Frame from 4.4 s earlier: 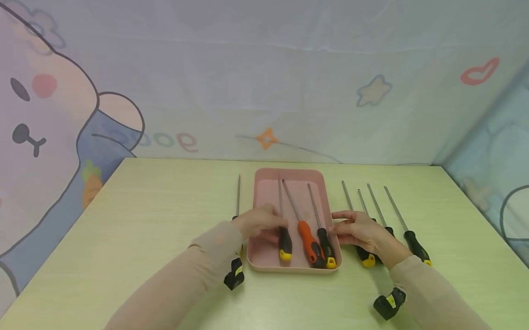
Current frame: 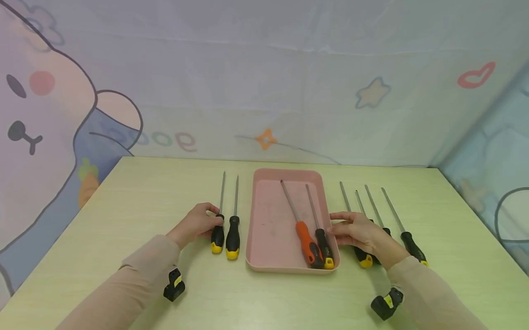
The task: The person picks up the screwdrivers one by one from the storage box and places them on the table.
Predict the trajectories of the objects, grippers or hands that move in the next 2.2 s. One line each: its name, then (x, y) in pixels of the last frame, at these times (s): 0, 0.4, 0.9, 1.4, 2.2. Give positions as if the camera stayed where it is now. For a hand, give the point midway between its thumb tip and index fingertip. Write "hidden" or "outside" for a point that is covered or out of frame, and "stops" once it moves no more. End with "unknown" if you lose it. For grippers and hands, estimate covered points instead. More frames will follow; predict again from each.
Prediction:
left hand: (223, 215) (223, 216) (223, 216) (223, 202) unknown

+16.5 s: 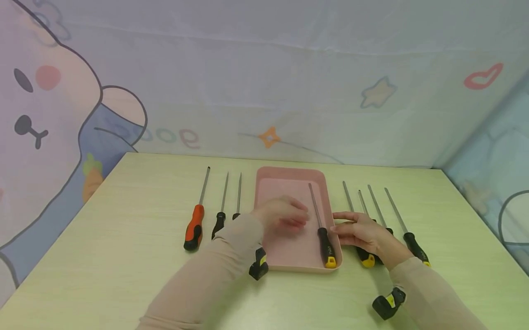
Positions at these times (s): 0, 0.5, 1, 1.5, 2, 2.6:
left hand: (303, 213) (310, 218) (316, 225) (321, 229) (325, 232) (321, 228)

